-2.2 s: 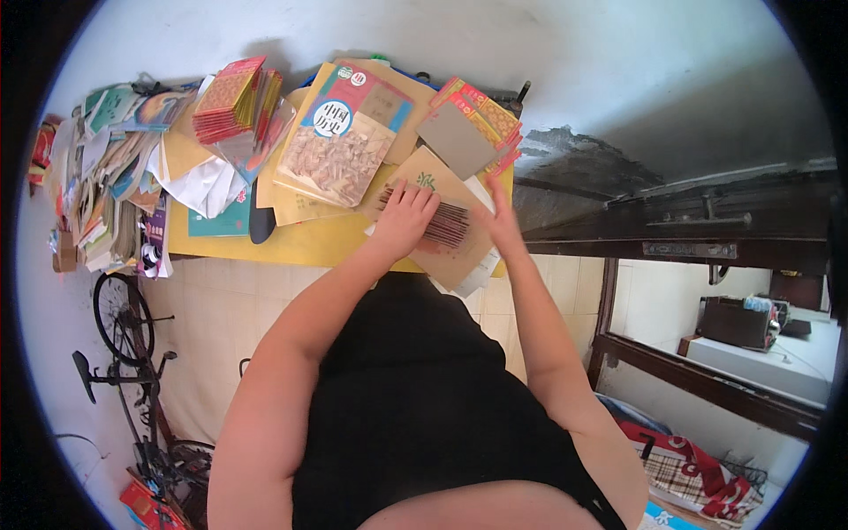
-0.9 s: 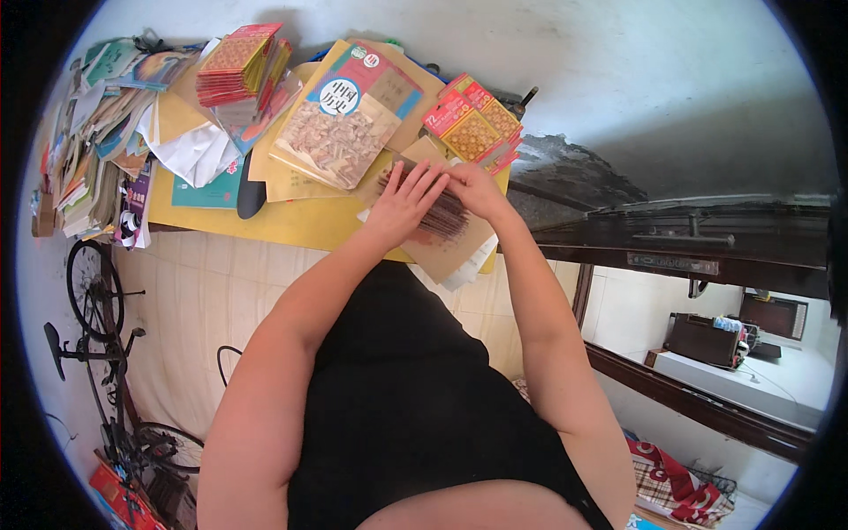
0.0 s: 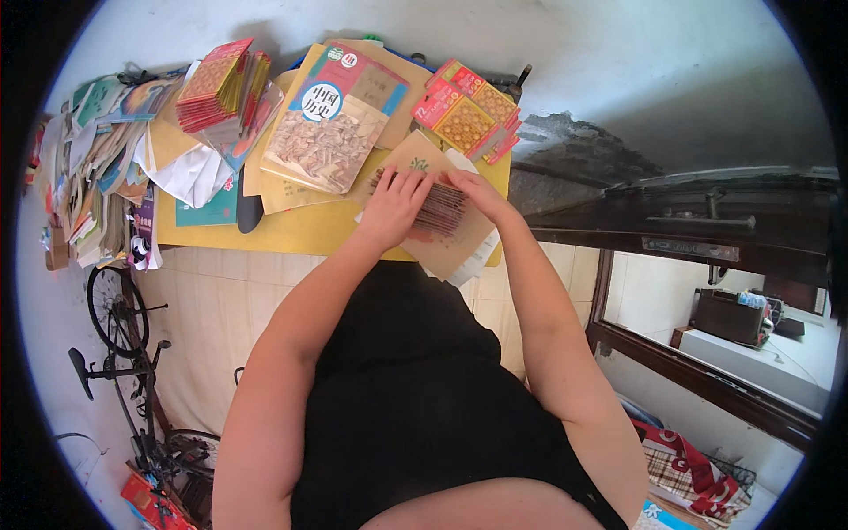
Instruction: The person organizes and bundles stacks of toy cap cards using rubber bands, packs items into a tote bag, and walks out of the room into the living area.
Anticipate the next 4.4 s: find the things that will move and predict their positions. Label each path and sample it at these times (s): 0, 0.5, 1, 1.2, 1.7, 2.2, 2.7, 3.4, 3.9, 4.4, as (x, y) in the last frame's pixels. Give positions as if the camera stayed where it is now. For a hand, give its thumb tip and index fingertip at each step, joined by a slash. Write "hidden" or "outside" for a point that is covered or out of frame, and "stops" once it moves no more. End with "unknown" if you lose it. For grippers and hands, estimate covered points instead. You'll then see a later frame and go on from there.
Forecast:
red and orange toy cap card: (457, 122) (453, 119) (434, 169) (437, 177) hidden hidden hidden hidden hidden hidden
yellow and red toy cap card: hidden hidden hidden hidden (438, 171) (440, 157) (484, 133) hidden hidden hidden
left hand: (425, 234)/(431, 176) (422, 218)/(427, 182) (419, 204)/(429, 178) (422, 213)/(428, 183) unknown
right hand: (446, 181)/(438, 182) (469, 126)/(487, 111) (459, 176)/(456, 159) (457, 187)/(453, 166) (466, 179)/(466, 178) (478, 160)/(476, 152) (504, 130)/(493, 101) (441, 164)/(443, 175) (467, 130)/(484, 108) (487, 119)/(507, 95)

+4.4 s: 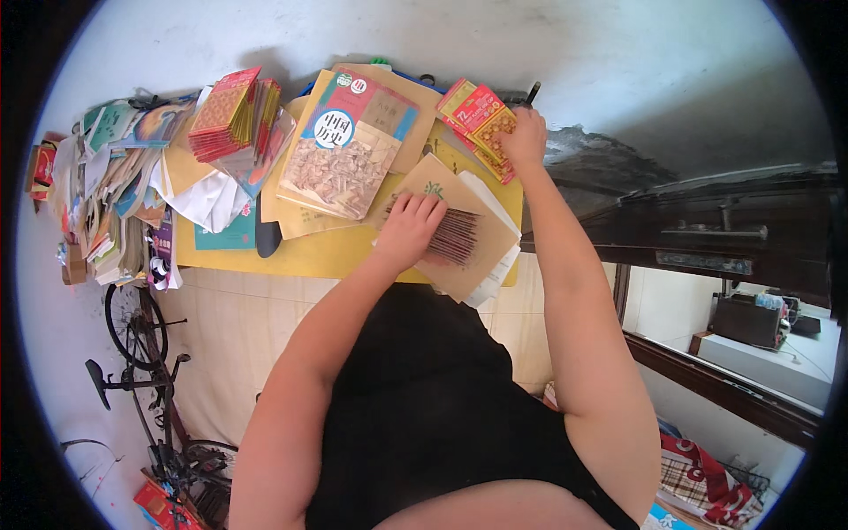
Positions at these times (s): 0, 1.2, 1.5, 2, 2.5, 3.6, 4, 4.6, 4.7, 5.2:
red and orange toy cap card: (485, 121) (448, 187) (446, 204) hidden hidden hidden hidden hidden hidden hidden
yellow and red toy cap card: hidden (479, 116) (479, 116) (468, 111) (444, 176) (443, 193) hidden hidden hidden hidden
red and orange toy cap card: hidden hidden hidden hidden (484, 123) (474, 118) (439, 178) hidden hidden hidden
red and orange toy cap card: hidden hidden hidden hidden hidden hidden (490, 133) (490, 133) (485, 133) (480, 148)
left hand: (438, 238)/(442, 206) (440, 257)/(441, 201) (438, 257)/(439, 201) (438, 257)/(442, 197) (443, 257)/(446, 199) (440, 260)/(445, 204) (439, 256)/(445, 200) (421, 247)/(447, 189) (420, 247)/(446, 194) (425, 251)/(448, 197)
right hand: (498, 137)/(517, 112) (455, 183)/(453, 176) (450, 202)/(444, 195) (481, 129)/(500, 113) (469, 172)/(465, 164) (487, 140)/(505, 113) (465, 185)/(466, 167) (470, 174)/(467, 167) (482, 150)/(489, 137) (482, 164)/(510, 143)

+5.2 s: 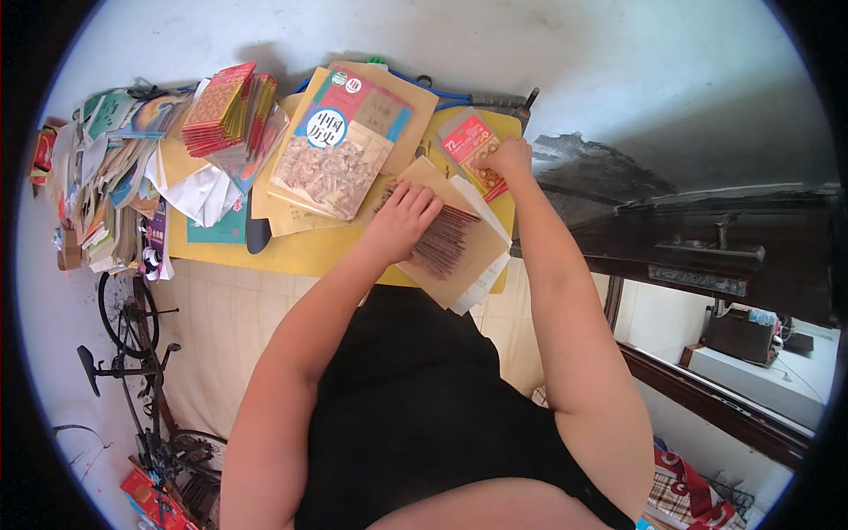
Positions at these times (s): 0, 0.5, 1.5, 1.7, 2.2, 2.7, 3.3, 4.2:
thick stack of red toy cap cards: (437, 237) (438, 236) (434, 234) (433, 230) (429, 226) (436, 202) stops
left hand: (413, 254)/(438, 201) (414, 255)/(439, 200) (397, 259)/(447, 194) (392, 259)/(449, 197) (399, 244)/(447, 185) (401, 236)/(453, 171) (401, 232)/(443, 174) (414, 247)/(444, 174)
right hand: (476, 168)/(506, 148) (479, 162)/(499, 147) (524, 198)/(516, 187) (484, 204)/(479, 190) (460, 244)/(486, 209) (435, 242)/(466, 213) (448, 263)/(475, 236) (416, 243)/(474, 223)

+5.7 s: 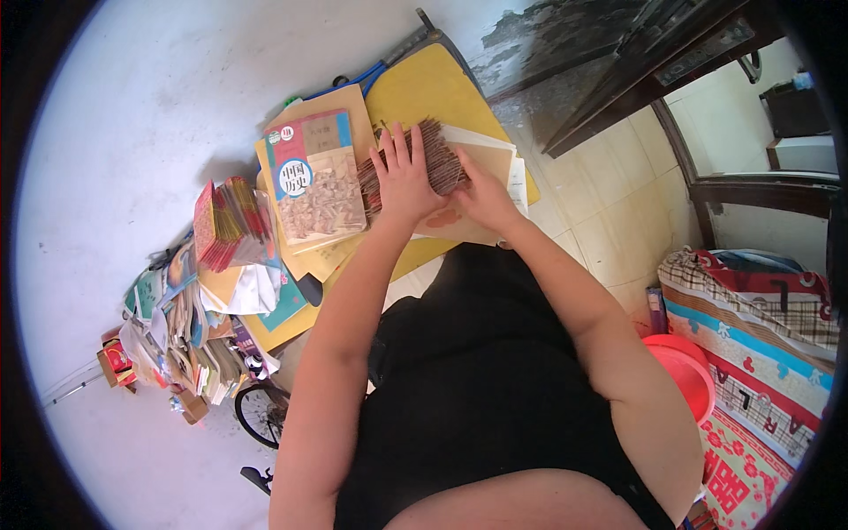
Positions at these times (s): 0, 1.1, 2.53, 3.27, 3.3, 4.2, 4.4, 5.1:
thick stack of red toy cap cards: (427, 162) (416, 176) (422, 184) (429, 166) (428, 164) (386, 216) (333, 228) (317, 240)
left hand: (447, 198)/(414, 130) (441, 197)/(418, 155) (441, 199)/(418, 152) (444, 183)/(401, 141) (445, 184)/(400, 142) (389, 250)/(333, 186) (330, 233)/(307, 194) (282, 249)/(291, 221)
right hand: (461, 192)/(461, 150) (461, 200)/(477, 152) (464, 195)/(476, 144) (474, 149)/(474, 136) (469, 150)/(471, 132) (392, 142)/(399, 148) (373, 121)/(391, 133) (380, 211)/(377, 202)

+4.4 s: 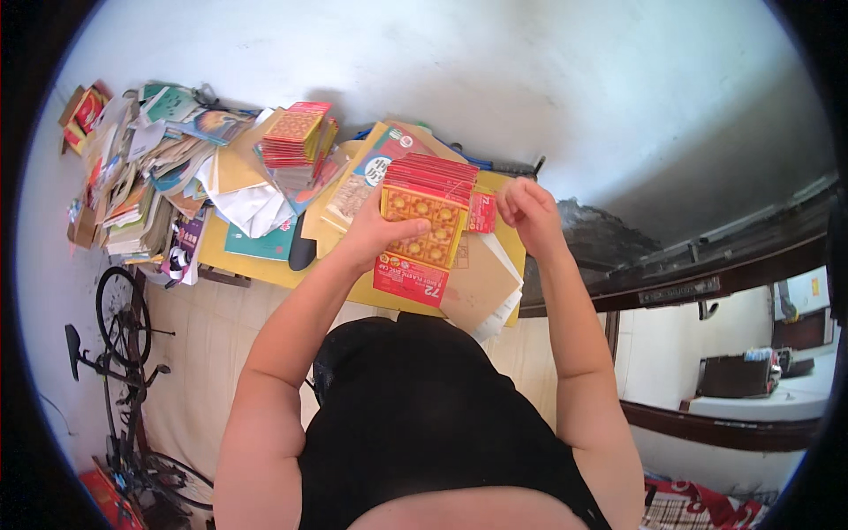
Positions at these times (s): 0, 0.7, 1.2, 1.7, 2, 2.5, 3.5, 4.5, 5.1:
thick stack of red toy cap cards: (423, 228) (387, 224) (377, 239) (432, 249) (441, 257) (444, 259) (483, 286) (480, 301) (523, 188)
small stack of yellow and red toy cap cards: (480, 212) (480, 212) (480, 212) (480, 212) (480, 212) (480, 212) (480, 212) (466, 222) (302, 281)
left hand: (428, 229)/(423, 192) (366, 204)/(377, 193) (368, 214)/(376, 210) (408, 234)/(398, 210) (412, 243)/(406, 224) (423, 272)/(414, 266) (470, 268)/(453, 235) (429, 248)/(428, 227) (318, 290)/(306, 276)
right hand: (507, 198)/(506, 213) (450, 247)/(453, 241) (451, 254)/(457, 229) (432, 272)/(435, 230) (453, 270)/(436, 255) (453, 264)/(437, 255) (490, 276)/(489, 271) (482, 302)/(502, 281) (539, 174)/(527, 175)

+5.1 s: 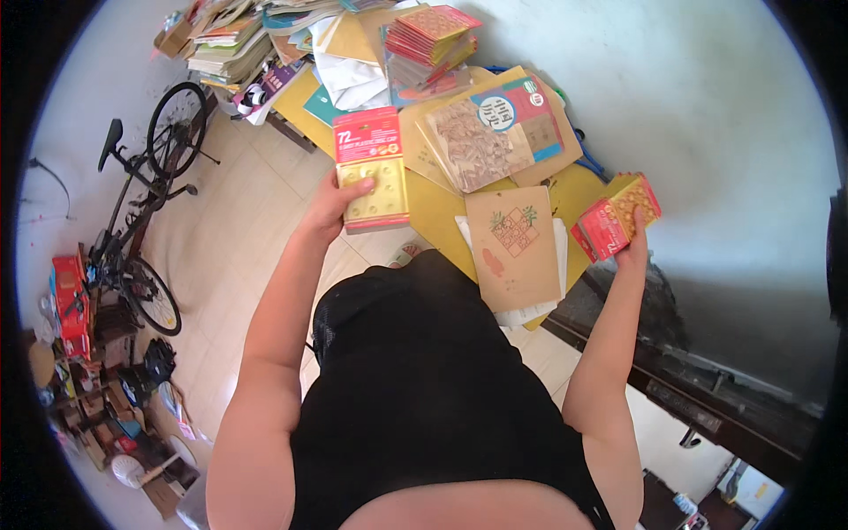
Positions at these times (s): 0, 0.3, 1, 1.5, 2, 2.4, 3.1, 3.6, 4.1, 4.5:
thick stack of red toy cap cards: (616, 217) (595, 206) (590, 198) (603, 200) (595, 204) (592, 206) (572, 233) (575, 238) (568, 225) (534, 217)
small stack of yellow and red toy cap cards: (371, 170) (358, 198) (393, 211) (412, 214) (442, 202) (557, 224) (606, 200) (602, 199) (588, 221) (532, 209)
left hand: (381, 188)/(376, 169) (370, 206)/(365, 189) (410, 211)/(406, 196) (424, 216)/(412, 202) (426, 216)/(421, 201) (530, 237)/(533, 233) (592, 216)/(591, 199) (591, 222)/(597, 203) (583, 234)/(578, 169) (527, 230)/(558, 192)
right hand: (638, 215)/(626, 208) (608, 197)/(605, 194) (604, 184)/(635, 188) (586, 190)/(622, 177) (588, 173)/(622, 168) (609, 181)/(635, 169) (616, 207)/(600, 203) (617, 206)/(601, 200) (605, 234)/(585, 213) (605, 226)/(600, 216)

